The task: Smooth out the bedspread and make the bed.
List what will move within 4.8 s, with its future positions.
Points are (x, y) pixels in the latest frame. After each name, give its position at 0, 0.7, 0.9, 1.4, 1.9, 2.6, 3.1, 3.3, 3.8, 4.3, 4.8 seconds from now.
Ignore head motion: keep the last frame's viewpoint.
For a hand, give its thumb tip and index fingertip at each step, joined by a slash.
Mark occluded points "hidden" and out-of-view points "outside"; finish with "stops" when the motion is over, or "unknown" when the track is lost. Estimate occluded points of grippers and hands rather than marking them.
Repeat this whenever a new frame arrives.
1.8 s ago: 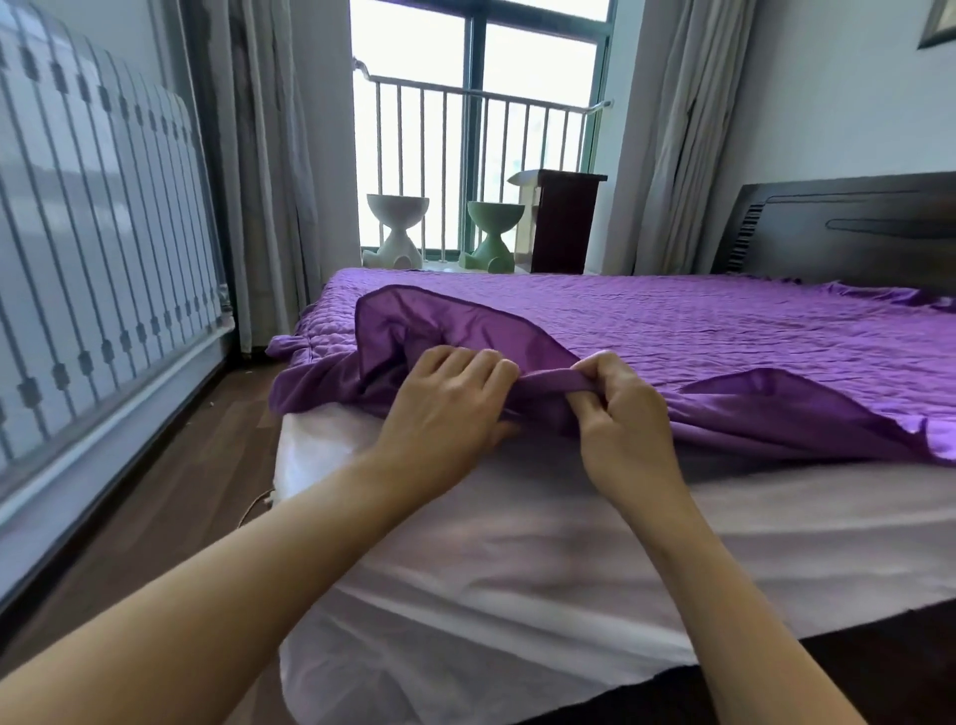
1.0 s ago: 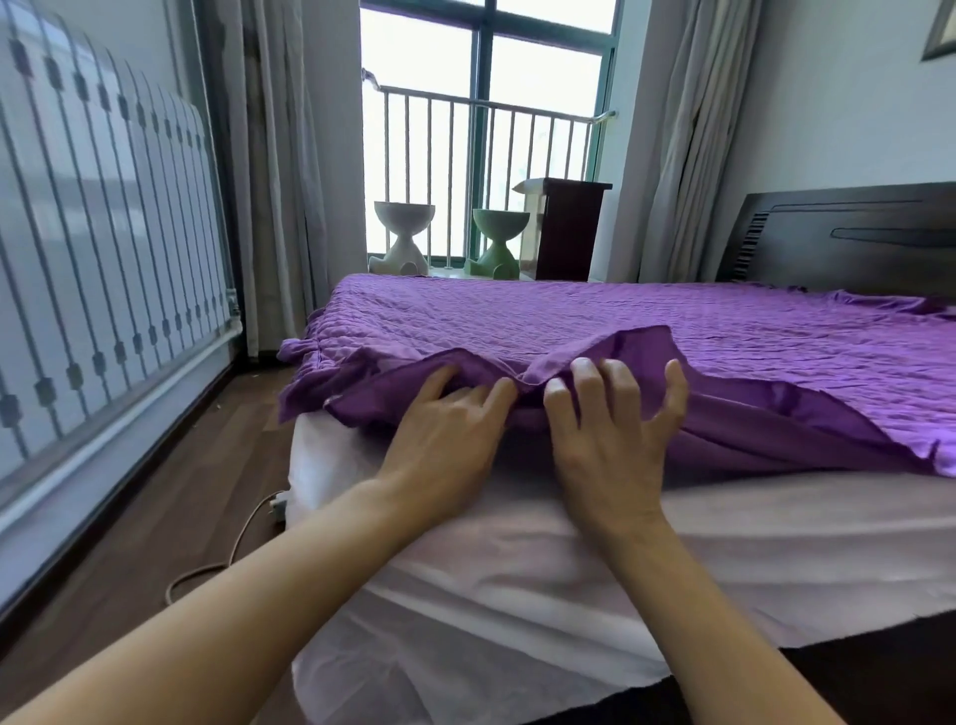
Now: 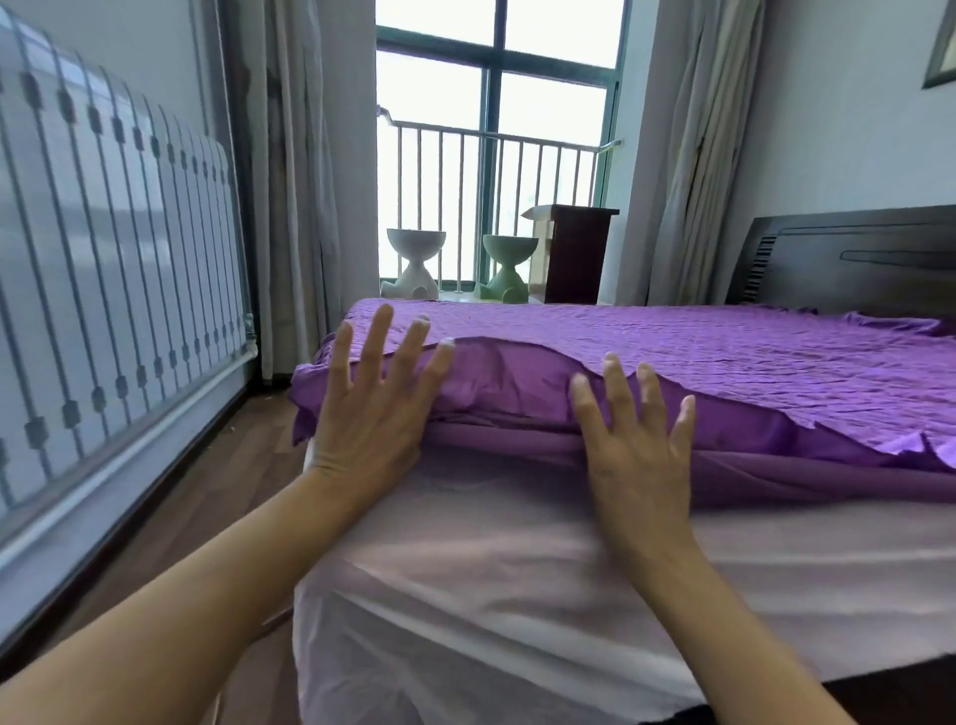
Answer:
purple quilted bedspread: (657, 362) (471, 406) (453, 415) (479, 470) (479, 480) (477, 478) (489, 468) (470, 470) (471, 443) (471, 435) (512, 407)
left hand: (384, 401)/(434, 333) (265, 496)/(297, 438) (276, 557)/(299, 513) (277, 659)/(286, 621) outside outside outside outside (286, 552)/(302, 543) (261, 634)/(278, 630) (307, 480)/(308, 439)
right hand: (615, 431)/(594, 379) (571, 541)/(516, 480) (562, 577)/(500, 518) (502, 676)/(471, 653) outside outside outside outside (442, 543)/(428, 530) (422, 617)/(425, 602) (393, 580)/(398, 551)

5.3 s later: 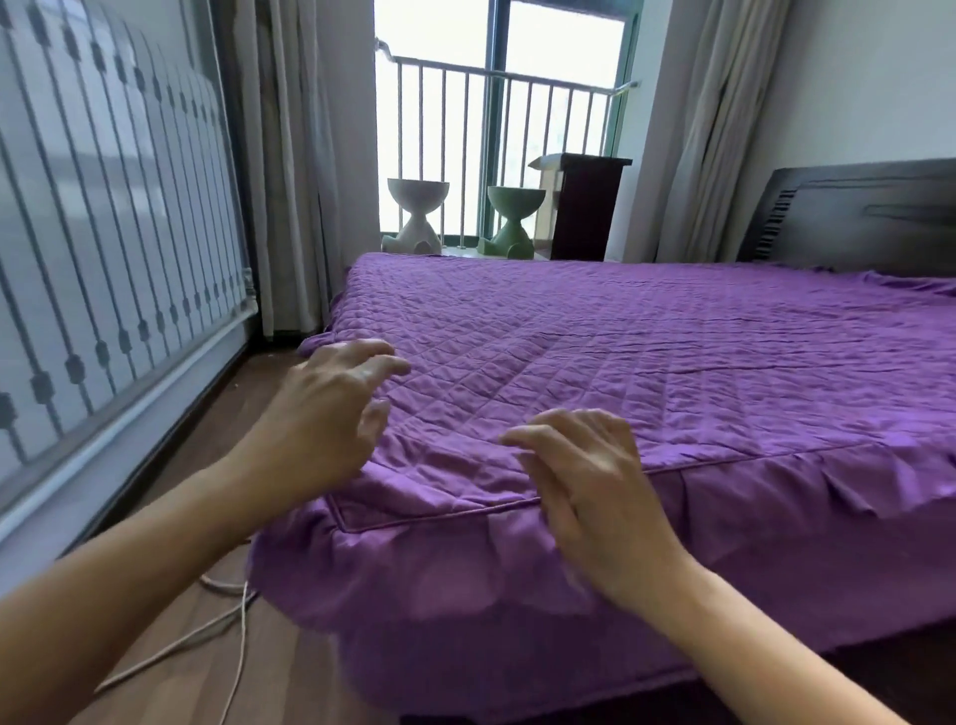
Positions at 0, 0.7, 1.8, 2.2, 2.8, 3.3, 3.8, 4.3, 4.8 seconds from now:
purple quilted bedspread: (605, 351) (784, 359) (822, 384) (817, 367) (782, 298) (767, 275) (753, 283) (741, 287) (694, 319)
left hand: (392, 397)/(414, 358) (605, 551)/(625, 529) (489, 544)/(513, 529) (813, 480)/(761, 433) (873, 461)/(834, 430) (831, 460)/(804, 443) (933, 449)/(876, 439) outside (896, 393)/(865, 390)
right hand: (525, 453)/(501, 444) (844, 488)/(814, 491) (871, 512)/(831, 502) (899, 494)/(843, 424) (874, 432)/(832, 414) (941, 472)/(895, 445) outside outside (925, 382)/(900, 384)

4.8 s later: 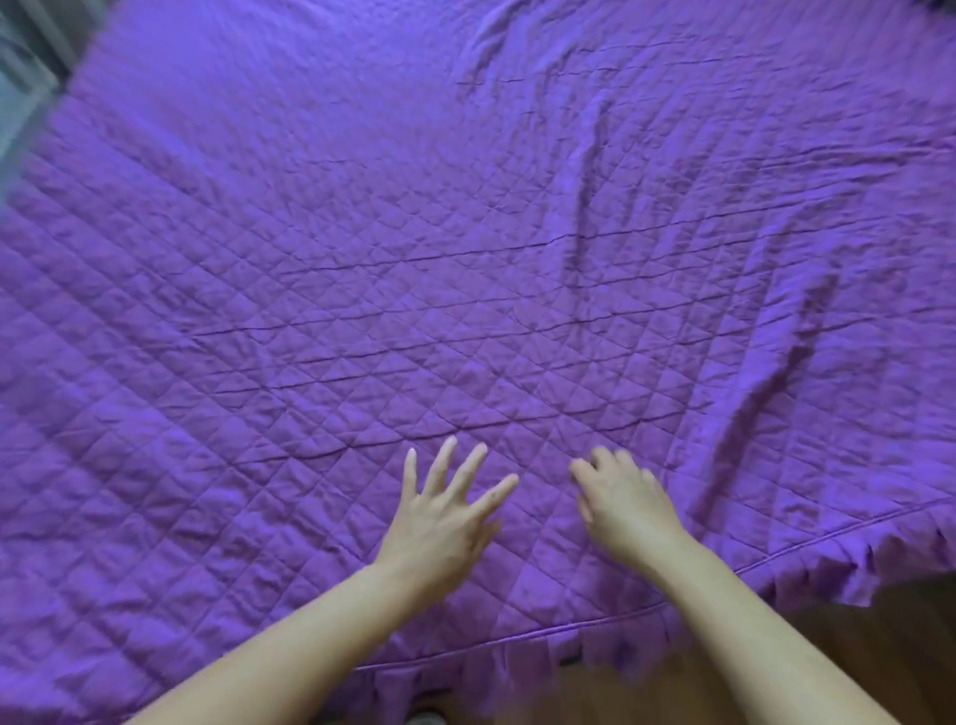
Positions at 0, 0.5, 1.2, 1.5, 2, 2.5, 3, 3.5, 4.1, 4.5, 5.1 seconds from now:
purple quilted bedspread: (493, 239) (493, 239) (606, 224) (645, 240) (705, 235) (712, 241) (691, 244) (888, 200) outside outside outside
left hand: (492, 528)/(499, 488) (582, 547)/(590, 515) (821, 533)/(798, 527) (868, 572)/(841, 524) (900, 618)/(895, 581) (913, 600)/(923, 573) (902, 548)/(869, 504) outside outside outside outside
right hand: (573, 492)/(570, 470) (663, 486)/(673, 437) (946, 542)/(912, 497) outside outside outside outside outside outside outside outside

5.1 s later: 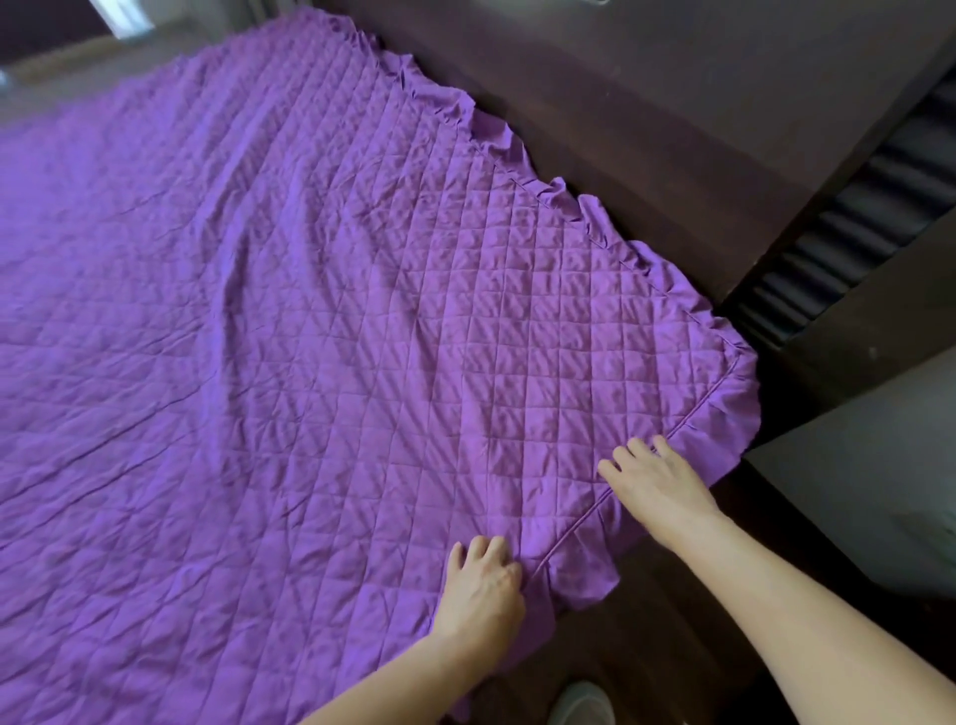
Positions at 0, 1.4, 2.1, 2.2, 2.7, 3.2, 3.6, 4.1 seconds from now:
purple quilted bedspread: (261, 351) (423, 334) (437, 327) (427, 329) (301, 365) (58, 482) outside outside
left hand: (516, 604)/(501, 609) (653, 487)/(674, 439) (669, 483)/(689, 438) (636, 471)/(648, 425) (433, 539)/(441, 516) outside outside outside
right hand: (674, 524)/(637, 492) (730, 406)/(750, 372) (751, 417)/(758, 380) (763, 418)/(763, 386) (593, 494)/(595, 447) outside outside outside

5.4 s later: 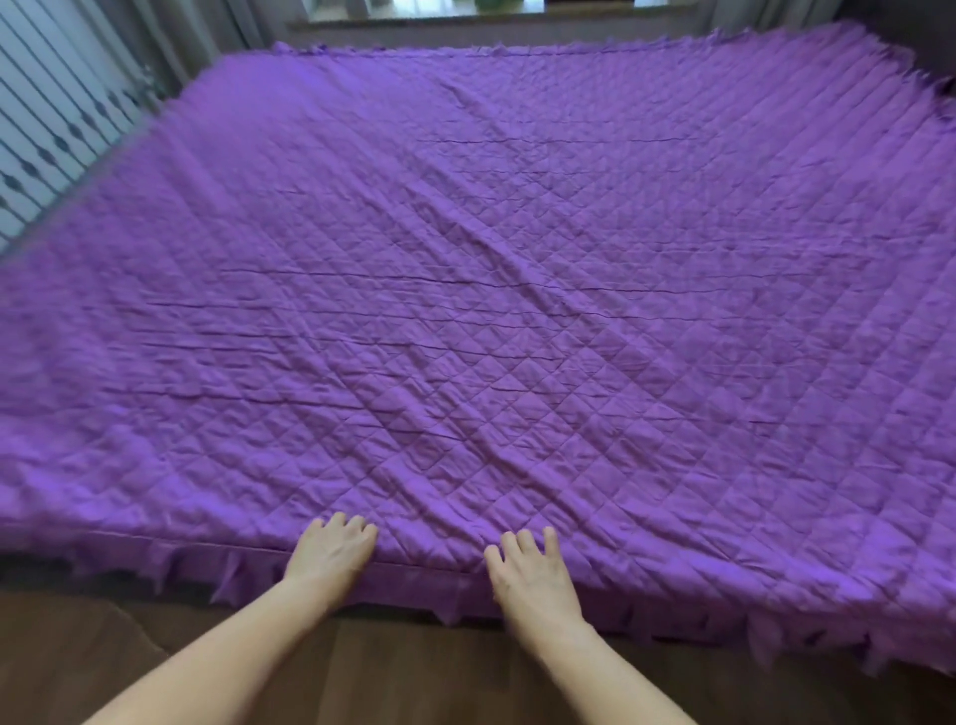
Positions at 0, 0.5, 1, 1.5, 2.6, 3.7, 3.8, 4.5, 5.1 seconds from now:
purple quilted bedspread: (485, 277) (430, 266) (454, 272) (477, 278) (368, 297) (484, 272) (549, 286) stops
left hand: (335, 577)/(350, 566) (342, 549)/(329, 568) (341, 558)/(351, 553) (351, 543)/(359, 540) (164, 535)/(170, 554) (373, 552)/(385, 532) (439, 508)/(467, 485) outside outside
right hand: (525, 643)/(512, 594) (515, 628)/(504, 599) (493, 605)/(503, 620) (614, 551)/(645, 510) (320, 580)/(316, 568) (522, 592)/(537, 560) (578, 604)/(591, 568) outside outside

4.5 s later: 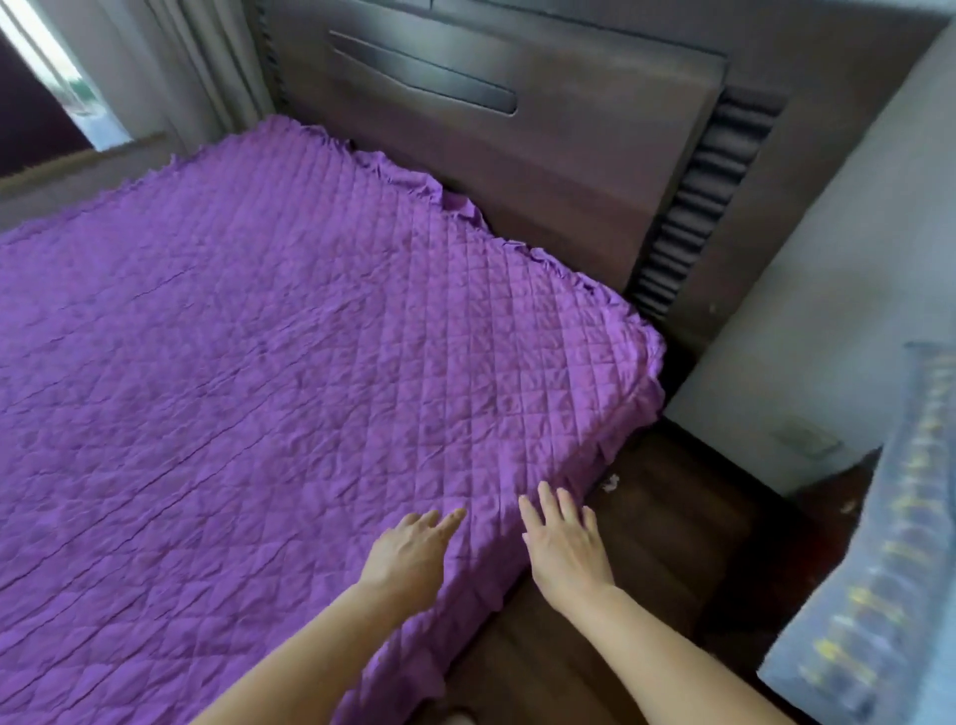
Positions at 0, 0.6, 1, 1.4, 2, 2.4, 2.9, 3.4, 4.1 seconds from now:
purple quilted bedspread: (254, 389) (254, 389) (254, 389) (546, 365) (570, 393) (571, 416) (548, 314) (566, 292) (243, 394)
left hand: (430, 542)/(466, 491) (528, 422)/(570, 402) (609, 376)/(646, 378) (666, 372)/(669, 383) (664, 394)/(654, 395) (671, 396)/(670, 400) (650, 410)/(653, 412) (638, 326)/(647, 329) (573, 359)/(582, 332)
right hand: (534, 534)/(523, 484) (557, 458)/(563, 428) (623, 442)/(618, 447) (625, 436)/(618, 441) (650, 443)/(647, 438) (648, 454)/(658, 445) (627, 449)/(620, 445) (652, 362)/(650, 375) (609, 378)/(617, 352)

